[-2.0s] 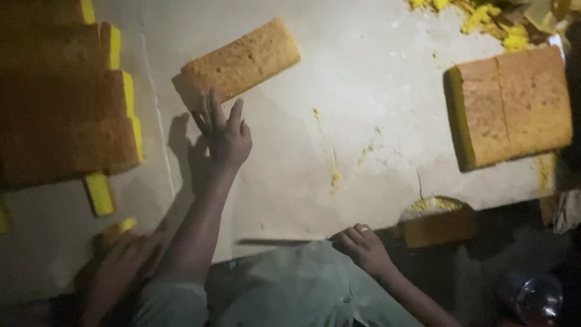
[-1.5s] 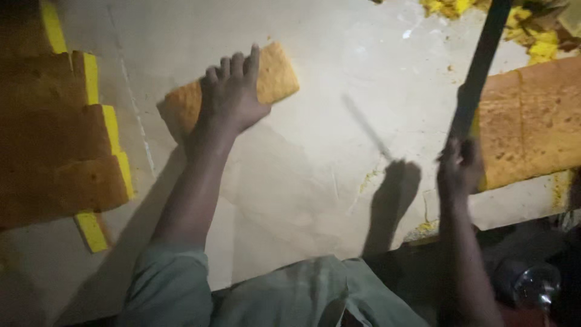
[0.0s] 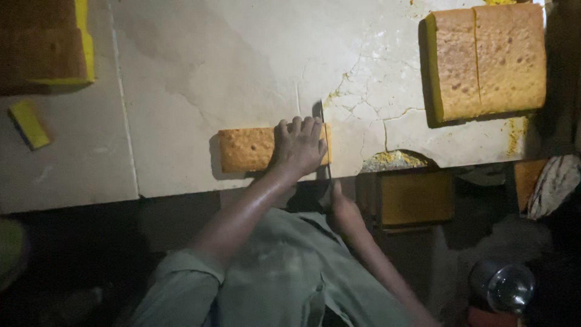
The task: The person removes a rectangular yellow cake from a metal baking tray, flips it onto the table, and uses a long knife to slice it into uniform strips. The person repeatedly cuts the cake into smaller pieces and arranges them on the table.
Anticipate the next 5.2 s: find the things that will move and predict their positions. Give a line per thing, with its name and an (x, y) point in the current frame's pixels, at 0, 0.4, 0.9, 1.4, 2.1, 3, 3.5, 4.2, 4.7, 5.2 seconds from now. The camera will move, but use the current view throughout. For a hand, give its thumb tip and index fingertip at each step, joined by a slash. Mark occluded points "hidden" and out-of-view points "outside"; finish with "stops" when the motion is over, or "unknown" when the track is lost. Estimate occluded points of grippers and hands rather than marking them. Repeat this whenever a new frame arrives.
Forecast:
long knife: (327, 154) (327, 151) (317, 120) (311, 109) (312, 140) (305, 123) (304, 138) (296, 116) (294, 129) (295, 148)
left hand: (324, 142)/(316, 120) (319, 138)/(312, 109) (313, 140)/(306, 110) (313, 145)/(301, 109) (304, 138)/(296, 108) (299, 135)/(290, 105) (296, 137)/(287, 107) (291, 133)/(282, 104) (286, 138)/(278, 109) (284, 138)/(275, 110)
right hand: (333, 209)/(340, 178) (333, 210)/(339, 177) (320, 179)/(330, 150) (317, 167)/(324, 156) (317, 196)/(324, 172) (308, 181)/(315, 159) (308, 200)/(317, 176) (285, 177)/(306, 156) (290, 190)/(310, 162) (300, 205)/(310, 174)

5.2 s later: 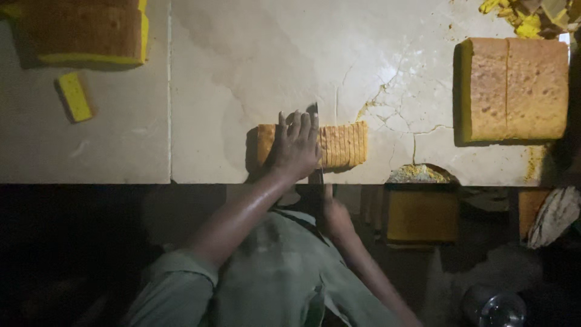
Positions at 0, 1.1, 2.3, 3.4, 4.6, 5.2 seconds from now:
long knife: (320, 154) (316, 161) (306, 157) (302, 152) (295, 151) (289, 150)
left hand: (317, 143)/(311, 115) (310, 145)/(303, 118) (302, 142)/(294, 113) (294, 144)/(290, 115) (283, 143)/(278, 117) (277, 142)/(275, 114)
right hand: (321, 211)/(333, 182) (312, 228)/(325, 195) (304, 216)/(319, 186) (292, 197)/(307, 189) (295, 197)/(309, 192) (286, 192)/(293, 167)

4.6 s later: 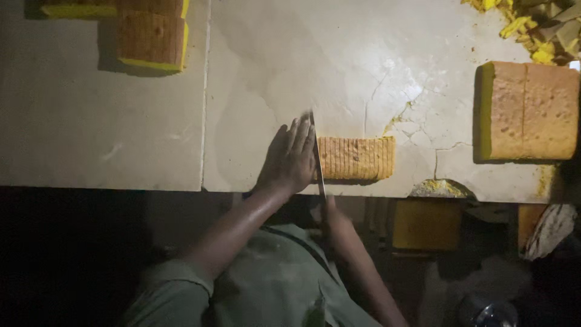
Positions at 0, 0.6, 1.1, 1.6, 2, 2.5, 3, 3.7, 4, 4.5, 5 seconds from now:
long knife: (319, 162) (315, 161) (308, 123) (308, 125) (306, 172) (309, 179) (308, 118) (298, 180) (315, 126) (414, 160) (376, 101)
thin yellow cake end slice: hidden hidden hidden hidden hidden hidden hidden hidden (281, 139) (199, 103) (473, 15)
left hand: (311, 155)/(307, 129) (306, 153)/(305, 126) (297, 146)/(300, 119) (306, 153)/(301, 122) (302, 154)/(295, 121) (297, 155)/(293, 125) (291, 148)/(279, 121) (290, 160)/(287, 131) (276, 141)/(268, 120) (267, 112)/(245, 86) (312, 176)/(299, 144)
right hand: (319, 208)/(330, 203) (312, 203)/(318, 178) (307, 180)/(316, 174) (300, 188)/(310, 168) (308, 226)/(317, 217) (298, 239)/(318, 208) (287, 193)/(308, 171) (297, 220)/(294, 221) (285, 202)/(305, 187) (385, 209)/(400, 193) (378, 153)/(382, 149)

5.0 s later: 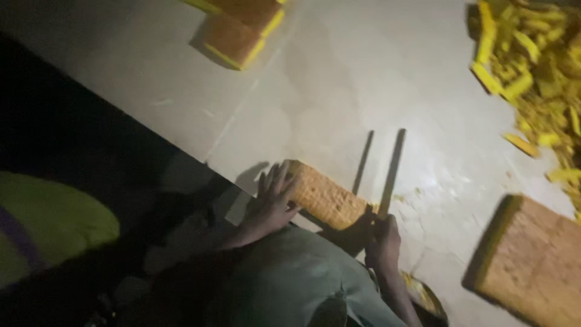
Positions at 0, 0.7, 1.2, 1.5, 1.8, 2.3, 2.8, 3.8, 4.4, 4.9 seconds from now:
long knife: (392, 177) (276, 87) (323, 140) (485, 243) (469, 321) (506, 309) (492, 252) (358, 238) (348, 255) (376, 255)
yellow cake strip with brown crust: (330, 197) (213, 79) (181, 96) stops
yellow cake strip with brown crust: (513, 250) (513, 250) (513, 250) (513, 250) (513, 250) (513, 250) (412, 236) (320, 203) (319, 204) (315, 201)
left hand: (300, 208)/(301, 175) (205, 114)/(186, 62) (206, 120)/(176, 97) (302, 219)/(296, 186) (392, 287)/(414, 265) (551, 207)/(565, 188) (414, 199)/(423, 177) (347, 241)/(371, 205) (362, 234)/(374, 210) (353, 195)/(355, 190)
right hand: (372, 223)/(378, 222) (276, 140)/(274, 124) (346, 187)/(347, 173) (455, 289)/(461, 286) outside outside/(464, 326) (439, 287)/(441, 281) (317, 281)/(346, 272) (301, 304)/(332, 299) (335, 294)/(353, 290)

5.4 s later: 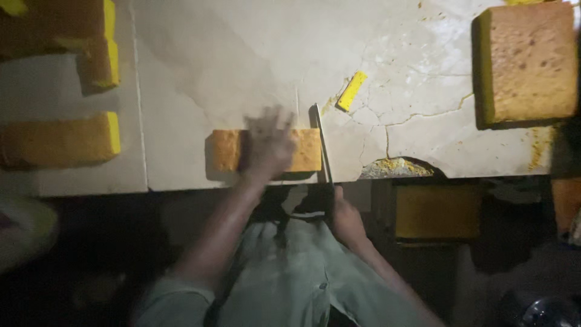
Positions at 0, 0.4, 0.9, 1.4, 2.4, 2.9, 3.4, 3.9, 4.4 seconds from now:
long knife: (325, 150) (321, 113) (322, 121) (320, 147) (321, 176) (304, 140) (303, 113) (304, 121) (302, 139)
left hand: (292, 142)/(290, 115) (312, 143)/(311, 117) (312, 144)/(308, 113) (310, 144)/(304, 115) (302, 146)/(297, 116) (299, 144)/(293, 116) (293, 141)/(290, 112) (294, 142)/(286, 113) (291, 144)/(284, 115)
right hand: (329, 211)/(334, 194) (325, 162)/(331, 157) (321, 182)/(330, 163) (323, 205)/(334, 180) (319, 214)/(326, 212) (305, 177)/(307, 174) (315, 158)/(314, 169) (307, 182)/(315, 158) (301, 195)/(315, 170)

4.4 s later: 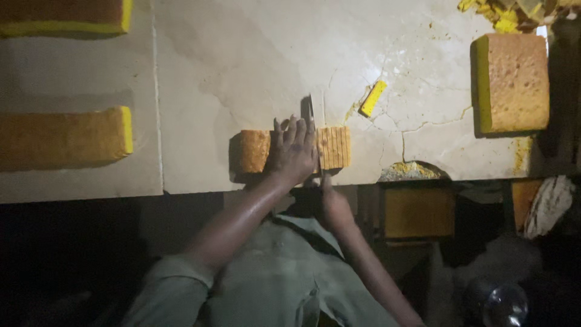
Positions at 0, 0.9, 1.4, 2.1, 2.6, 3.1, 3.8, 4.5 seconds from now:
long knife: (317, 144) (313, 148) (304, 116) (301, 143) (292, 112) (296, 126) (286, 116) (279, 116)
left hand: (314, 148)/(307, 119) (306, 148)/(299, 120) (295, 149)/(295, 119) (297, 149)/(290, 118) (290, 144)/(288, 116) (291, 145)/(286, 117) (284, 139)/(279, 112) (280, 142)/(279, 117)
right hand: (316, 198)/(328, 174) (313, 199)/(320, 178) (301, 172)/(313, 166) (294, 199)/(304, 179) (281, 180)/(297, 167) (290, 180)/(300, 163) (276, 172)/(291, 148) (292, 151)/(282, 172)

